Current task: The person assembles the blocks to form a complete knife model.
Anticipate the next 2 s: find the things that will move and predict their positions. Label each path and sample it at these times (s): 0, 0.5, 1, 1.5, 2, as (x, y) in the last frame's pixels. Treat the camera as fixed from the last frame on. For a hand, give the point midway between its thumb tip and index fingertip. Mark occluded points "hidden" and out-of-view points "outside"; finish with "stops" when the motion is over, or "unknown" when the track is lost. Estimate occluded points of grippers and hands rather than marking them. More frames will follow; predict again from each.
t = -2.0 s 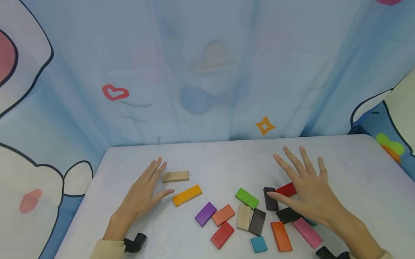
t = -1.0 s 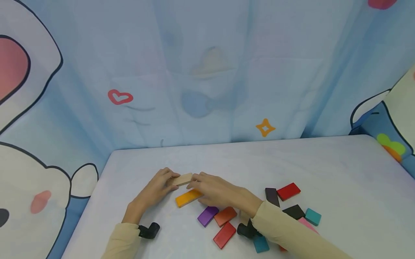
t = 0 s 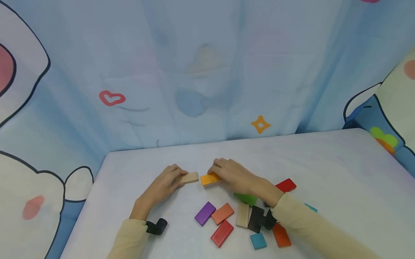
long natural wood block: (186, 178) (193, 174) stops
long yellow block: (213, 178) (227, 164) (219, 168) (215, 171) (216, 171)
left hand: (198, 177) (206, 172) stops
right hand: (224, 177) (238, 163) (230, 168) (226, 170) (226, 170)

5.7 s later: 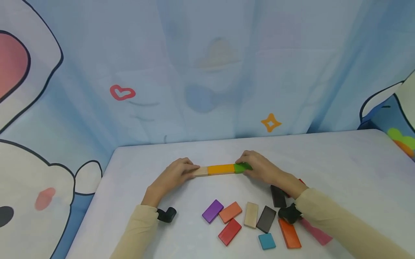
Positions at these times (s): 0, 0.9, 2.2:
right hand: (250, 167) (240, 169) (218, 214)

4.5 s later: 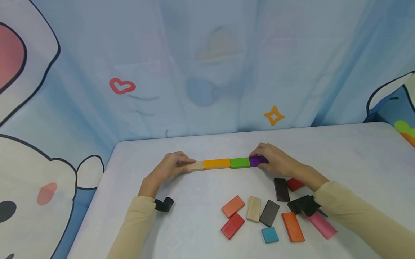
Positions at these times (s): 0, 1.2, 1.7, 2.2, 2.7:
short coral-orange block: (233, 206) (233, 206) (233, 206) (233, 201) (264, 159)
right hand: (264, 161) (243, 206) (240, 208) (240, 202) (270, 163)

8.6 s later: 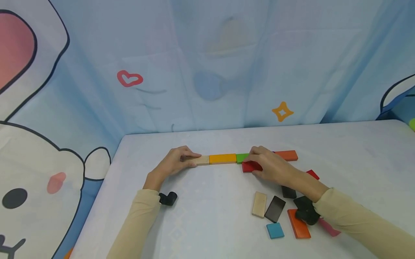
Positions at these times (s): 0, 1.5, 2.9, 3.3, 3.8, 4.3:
short natural wood block: (259, 204) (259, 206) (231, 168) stops
right hand: (259, 167) (264, 211) (238, 167) (238, 167) (238, 167) (245, 160)

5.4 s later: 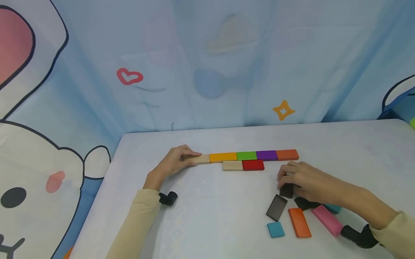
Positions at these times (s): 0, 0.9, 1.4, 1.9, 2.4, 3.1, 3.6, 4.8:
dark brown block: (287, 189) (263, 169) (255, 173) (254, 175) (254, 175) (255, 174) (255, 174) hidden
dark brown block: (276, 208) (276, 208) (276, 208) (276, 208) (276, 208) (276, 208) (276, 208) (238, 168)
right hand: (294, 189) (270, 170) (262, 173) (262, 175) (262, 175) (265, 179) (281, 212) (244, 169)

